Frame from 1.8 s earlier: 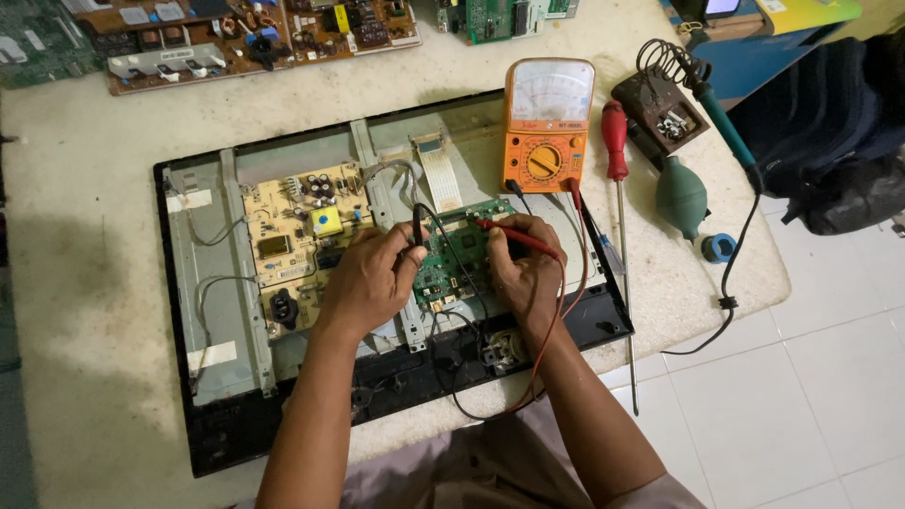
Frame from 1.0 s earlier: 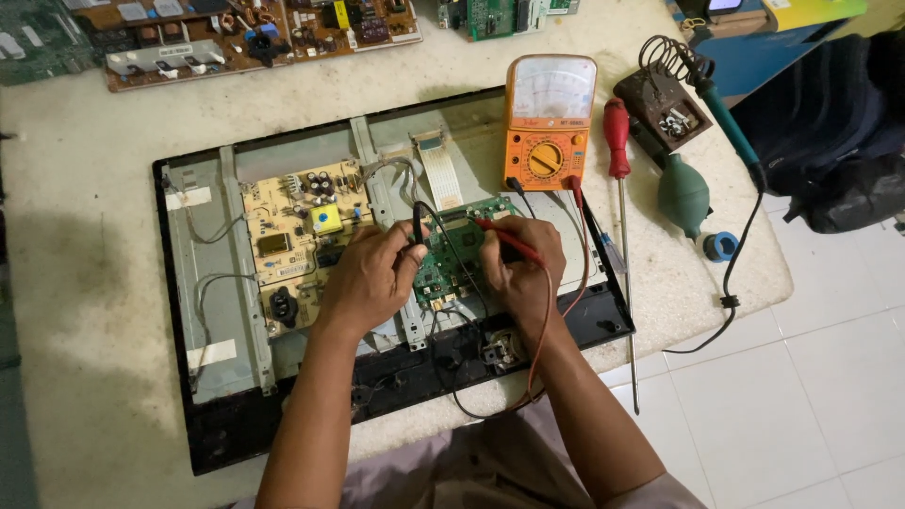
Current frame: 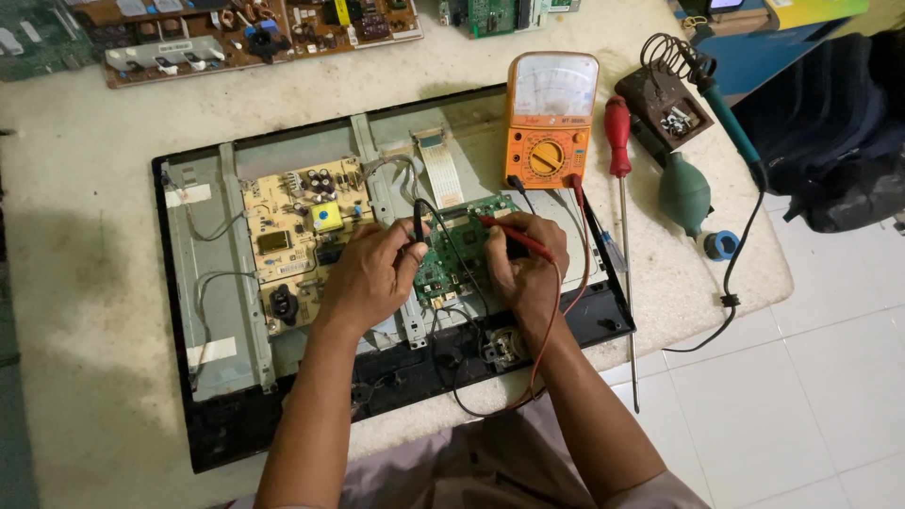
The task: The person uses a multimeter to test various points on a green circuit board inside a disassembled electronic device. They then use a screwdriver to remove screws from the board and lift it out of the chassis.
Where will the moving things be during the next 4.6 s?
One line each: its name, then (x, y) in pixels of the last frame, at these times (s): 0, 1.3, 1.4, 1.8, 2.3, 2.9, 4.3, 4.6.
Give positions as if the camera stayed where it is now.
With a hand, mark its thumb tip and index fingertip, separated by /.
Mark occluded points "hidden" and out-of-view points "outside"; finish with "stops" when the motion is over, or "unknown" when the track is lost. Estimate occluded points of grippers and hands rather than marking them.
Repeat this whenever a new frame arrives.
red multimeter probe: (518, 236) (617, 216) (612, 230) (595, 234) (584, 237) (489, 249) stops
black multimeter probe: (419, 225) (365, 219) (365, 217) (383, 228) (391, 237) (390, 228) stops
left hand: (422, 246)/(418, 234) (385, 226)/(386, 214) (384, 219)/(383, 208) (401, 225)/(403, 220) (410, 236)/(408, 229) stops
right hand: (494, 227)/(499, 221) (634, 205)/(612, 198) (625, 212)/(604, 209) (569, 215)/(582, 214) (560, 222)/(566, 213) (460, 250)/(465, 232) stops

